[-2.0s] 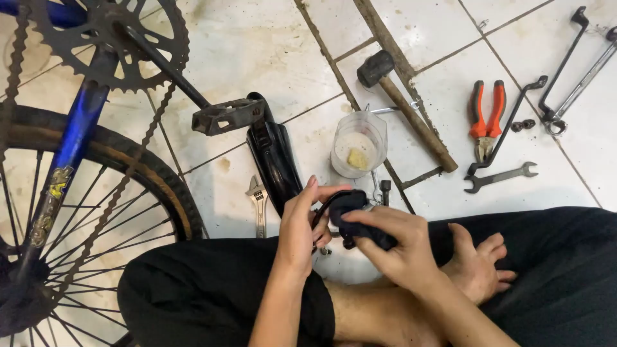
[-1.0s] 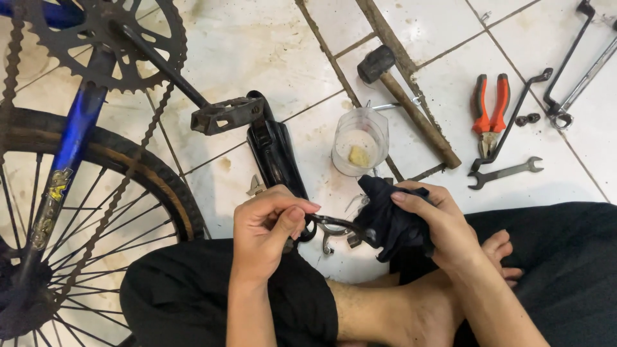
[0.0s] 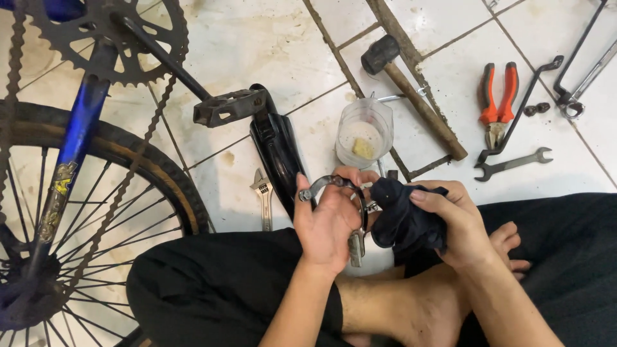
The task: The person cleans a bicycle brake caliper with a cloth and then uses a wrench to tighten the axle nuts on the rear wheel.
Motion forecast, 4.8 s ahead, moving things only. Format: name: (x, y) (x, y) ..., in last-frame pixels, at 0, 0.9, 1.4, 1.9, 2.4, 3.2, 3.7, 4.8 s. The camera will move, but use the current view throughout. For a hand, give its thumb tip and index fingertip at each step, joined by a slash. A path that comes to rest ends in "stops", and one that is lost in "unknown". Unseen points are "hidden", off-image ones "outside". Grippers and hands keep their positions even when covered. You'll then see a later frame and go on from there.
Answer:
dark cleaning cloth: (405, 218) (369, 233) (367, 236) (366, 240) (378, 220) (380, 230) (384, 242) (391, 221)
silver and black brake caliper: (345, 198) (329, 194) (330, 191) (325, 192) (327, 193) (336, 206) (336, 215) (367, 245)
left hand: (292, 172)/(356, 180) (261, 196)/(323, 188) (257, 186)/(330, 167) (256, 179)/(328, 164) (242, 193)/(355, 160) (318, 175)/(359, 166) (348, 241)/(363, 184) (363, 293)/(368, 259)
right hand: (419, 191)/(401, 192) (375, 252)/(356, 232) (370, 257)/(351, 231) (375, 264)/(349, 238) (381, 233)/(366, 205) (365, 226)/(363, 215) (365, 238)/(360, 231) (375, 228)/(365, 217)

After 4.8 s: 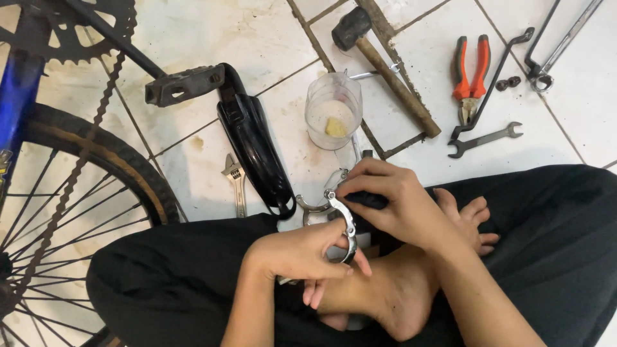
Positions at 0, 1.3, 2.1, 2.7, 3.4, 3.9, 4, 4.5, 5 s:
dark cleaning cloth: (366, 200) (359, 206) (343, 216) (343, 205) (344, 202) (351, 207) (351, 207) (364, 209) (364, 206)
silver and black brake caliper: (343, 227) (319, 184) (283, 171) (294, 192) (291, 194) (290, 183) (292, 185) (301, 184) (318, 186)
left hand: (338, 276)/(345, 242) (308, 160)/(339, 163) (251, 154)/(274, 150) (277, 162)/(285, 159) (263, 155)/(279, 160) (257, 155)/(309, 155) (272, 157)/(317, 156) (279, 149)/(335, 146) (326, 193)/(327, 162)
right hand: (350, 209)/(339, 197) (347, 204)/(336, 195) (328, 212)/(322, 207) (317, 216)/(318, 187) (325, 206)/(317, 194) (328, 206)/(329, 191) (335, 202)/(333, 191) (345, 205)/(347, 193) (345, 201)/(348, 192)

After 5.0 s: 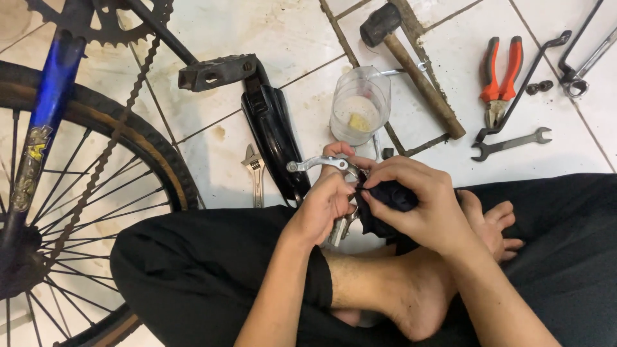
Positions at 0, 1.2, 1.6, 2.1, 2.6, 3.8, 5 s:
dark cleaning cloth: (388, 200) (388, 197) (404, 180) (422, 172) (394, 179) (409, 179) (437, 167)
silver and black brake caliper: (339, 179) (365, 224) (366, 208) (363, 189) (356, 182) (365, 184) (332, 181)
left hand: (348, 186)/(349, 156) (365, 243)/(364, 213) (370, 262)/(380, 229) (375, 225)/(375, 227) (380, 182)/(355, 218) (347, 157)/(368, 191) (350, 165)/(346, 182)
right hand: (368, 195)/(372, 186) (372, 196)/(374, 183) (387, 173)/(394, 160) (416, 159)/(428, 148) (381, 169)/(386, 157) (398, 163)/(400, 157) (428, 152)/(433, 143)

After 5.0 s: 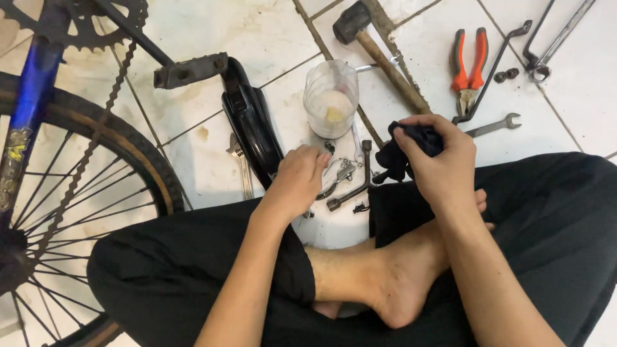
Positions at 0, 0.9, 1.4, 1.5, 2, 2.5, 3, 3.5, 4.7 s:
dark cleaning cloth: (407, 149) (390, 151) (376, 157) (374, 157) (390, 142) (348, 168) (350, 167) (353, 163) (375, 146)
silver and black brake caliper: (310, 170) (290, 181) stops
silver and black brake caliper: (335, 179) (335, 179) (335, 179) (315, 154) (265, 141) (220, 94) (235, 77) (220, 35) (256, 78)
left hand: (325, 152)/(323, 169) (333, 204)/(329, 185) (334, 208)/(328, 187) (338, 210)/(328, 187) (319, 162)/(321, 178) (318, 148)/(328, 168) (320, 146)/(330, 168) (314, 136)/(321, 155) (334, 150)/(327, 149)
right hand: (397, 136)/(402, 126) (376, 149)/(375, 134) (362, 161)/(360, 146) (362, 162)/(360, 148) (380, 132)/(388, 120) (338, 170)/(333, 155) (335, 167)/(334, 153) (340, 160)/(340, 146) (365, 137)/(365, 128)

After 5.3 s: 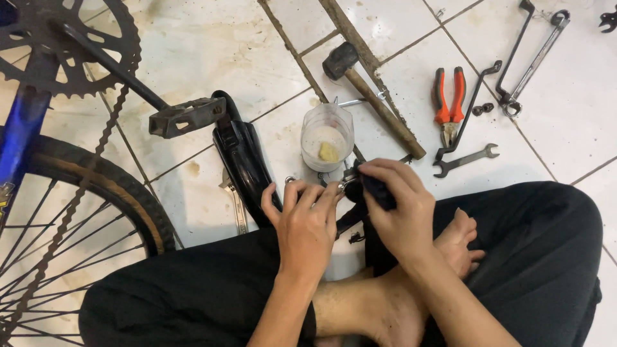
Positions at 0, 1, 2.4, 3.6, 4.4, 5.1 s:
dark cleaning cloth: (372, 190) (361, 196) (355, 223) (348, 225) (338, 225) (342, 232)
silver and black brake caliper: (330, 184) (339, 174) (322, 191) (295, 186) (277, 205) (274, 206)
left hand: (340, 190)/(338, 185) (347, 212)/(346, 176) (316, 181)/(341, 170) (290, 181)/(313, 171) (301, 190)/(305, 197) (311, 188)/(326, 159)
right hand: (365, 185)/(361, 170) (346, 195)/(342, 182) (338, 219)/(333, 211) (339, 242)/(323, 222) (325, 220)/(322, 209) (325, 232)/(330, 228)

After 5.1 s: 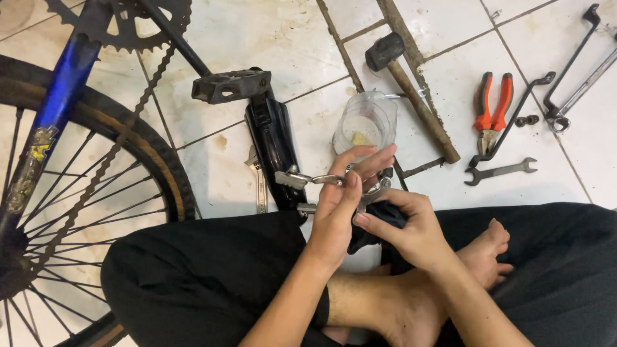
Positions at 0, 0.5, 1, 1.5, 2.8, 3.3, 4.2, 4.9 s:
dark cleaning cloth: (376, 222) (391, 204) (372, 207) (365, 226) (391, 202) (379, 213) (446, 182) (429, 181)
silver and black brake caliper: (333, 181) (319, 188) (319, 187) (325, 185) (344, 188) stops
left hand: (359, 171)/(373, 144) (334, 166)/(346, 152) (284, 183)/(360, 157) (276, 196)/(372, 166) (309, 171)/(375, 156) (324, 187)/(376, 186) (328, 212)/(327, 207) (337, 221)/(326, 190)
right hand: (358, 220)/(364, 216) (375, 201)/(380, 190) (365, 212)/(357, 200) (353, 240)/(342, 219) (376, 191)/(377, 184) (364, 201)/(363, 193) (472, 165)/(474, 148) (448, 159)/(447, 153)

